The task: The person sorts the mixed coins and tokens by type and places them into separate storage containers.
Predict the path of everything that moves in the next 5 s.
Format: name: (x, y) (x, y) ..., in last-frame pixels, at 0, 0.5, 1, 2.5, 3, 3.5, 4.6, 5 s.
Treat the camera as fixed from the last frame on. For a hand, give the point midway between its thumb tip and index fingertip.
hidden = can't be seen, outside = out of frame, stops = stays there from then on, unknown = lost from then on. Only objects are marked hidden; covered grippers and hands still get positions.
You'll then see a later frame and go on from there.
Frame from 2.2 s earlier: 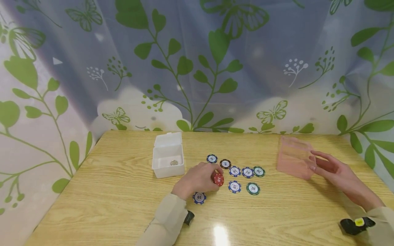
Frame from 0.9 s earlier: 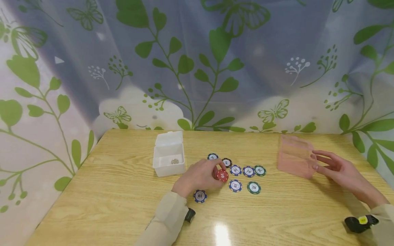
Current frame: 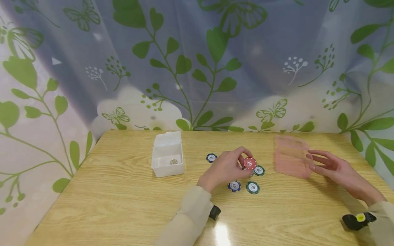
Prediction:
red poker chip: (249, 163) (266, 157) (283, 155) (282, 166) stops
left hand: (249, 163) (265, 157) (281, 155) (278, 153) (262, 152) (253, 157) (247, 167) (247, 169)

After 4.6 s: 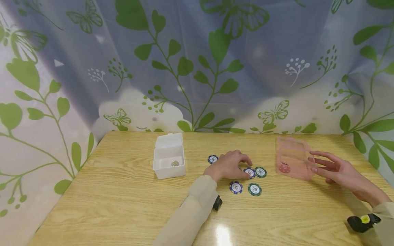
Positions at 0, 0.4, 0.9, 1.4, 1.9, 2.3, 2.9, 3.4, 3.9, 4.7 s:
blue poker chip: (249, 173) (249, 173) (250, 172) (250, 171) (249, 170) (255, 165) (266, 161) (275, 158) (284, 156) hidden
left hand: (249, 169) (248, 171) (249, 170) (249, 170) (249, 170) (253, 166) (264, 161) (273, 159) (282, 157) (286, 157)

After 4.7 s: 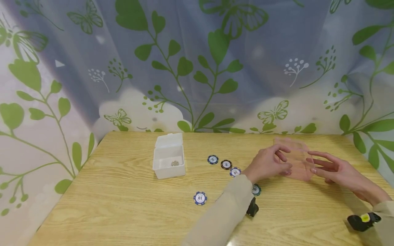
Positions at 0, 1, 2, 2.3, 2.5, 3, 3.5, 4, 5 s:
green poker chip: (260, 173) (260, 173) (259, 171) (259, 170) (258, 171) (258, 171) (258, 170) (257, 164) (269, 157)
left hand: (286, 157) (259, 168) (257, 170) (258, 170) (258, 170) (257, 171) (257, 170) (257, 164) (267, 156)

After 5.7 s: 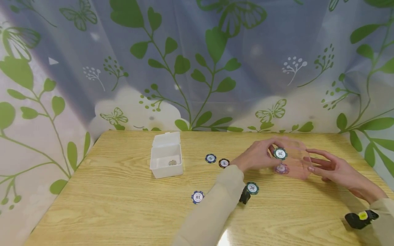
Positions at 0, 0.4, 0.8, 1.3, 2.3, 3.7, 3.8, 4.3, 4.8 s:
left hand: (278, 154) (283, 155) (286, 154) (286, 156) (265, 157) (252, 183) (252, 184) (251, 186) (251, 182)

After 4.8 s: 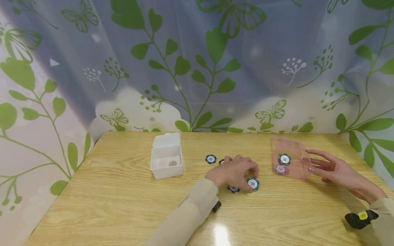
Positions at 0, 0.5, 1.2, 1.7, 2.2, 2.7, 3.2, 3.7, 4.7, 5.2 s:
green poker chip: (253, 184) (253, 181) (252, 180) (252, 178) (256, 172) (263, 168) (271, 163) (279, 160) (288, 159) (290, 172)
left hand: (251, 182) (252, 179) (250, 179) (251, 177) (255, 172) (260, 168) (269, 163) (277, 161) (285, 159) (286, 160)

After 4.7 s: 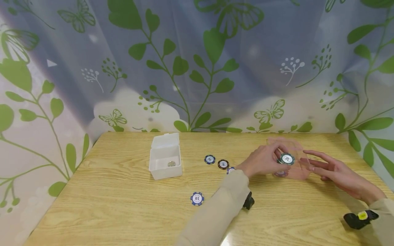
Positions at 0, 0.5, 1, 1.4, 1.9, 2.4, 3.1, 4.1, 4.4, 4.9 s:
green poker chip: (287, 159) (289, 172) stops
left hand: (284, 159) (285, 160) (281, 159) (278, 160) (266, 159) (251, 163) (237, 176) (232, 185) stops

